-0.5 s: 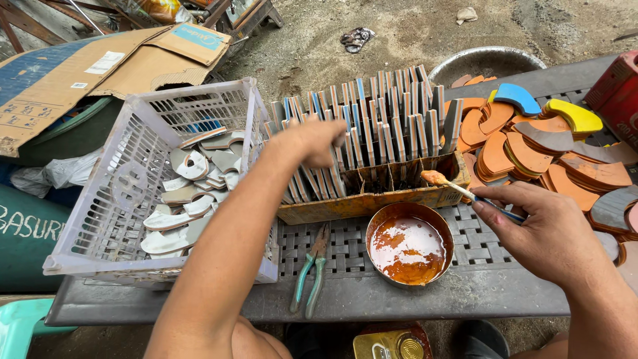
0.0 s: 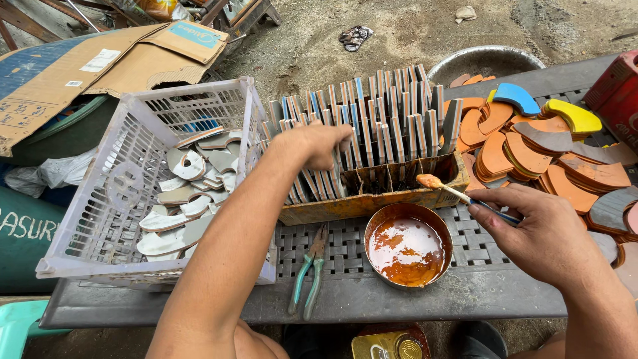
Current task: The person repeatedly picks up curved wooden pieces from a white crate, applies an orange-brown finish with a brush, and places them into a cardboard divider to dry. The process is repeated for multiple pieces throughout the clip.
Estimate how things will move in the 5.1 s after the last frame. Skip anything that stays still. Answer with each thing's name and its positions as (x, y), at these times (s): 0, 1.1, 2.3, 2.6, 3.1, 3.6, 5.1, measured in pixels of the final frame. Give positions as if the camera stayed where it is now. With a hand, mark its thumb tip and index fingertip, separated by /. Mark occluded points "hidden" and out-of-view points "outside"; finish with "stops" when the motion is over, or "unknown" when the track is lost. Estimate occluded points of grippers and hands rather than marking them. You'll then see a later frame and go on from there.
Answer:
small brush with blue handle: (467, 198) (465, 204) (470, 218) (455, 225) (424, 245) (419, 244) (408, 288)
left hand: (319, 166)/(337, 153) (337, 184)/(348, 145) (207, 247)/(200, 213) (190, 217)/(185, 204) (190, 205)/(188, 206) (229, 217)/(216, 220) (322, 278)/(327, 258)
right hand: (472, 213)/(476, 196) (470, 216)/(476, 202) (475, 230)/(476, 215) (466, 241)/(469, 228) (432, 253)/(430, 239) (428, 254)/(428, 241) (426, 294)/(425, 289)

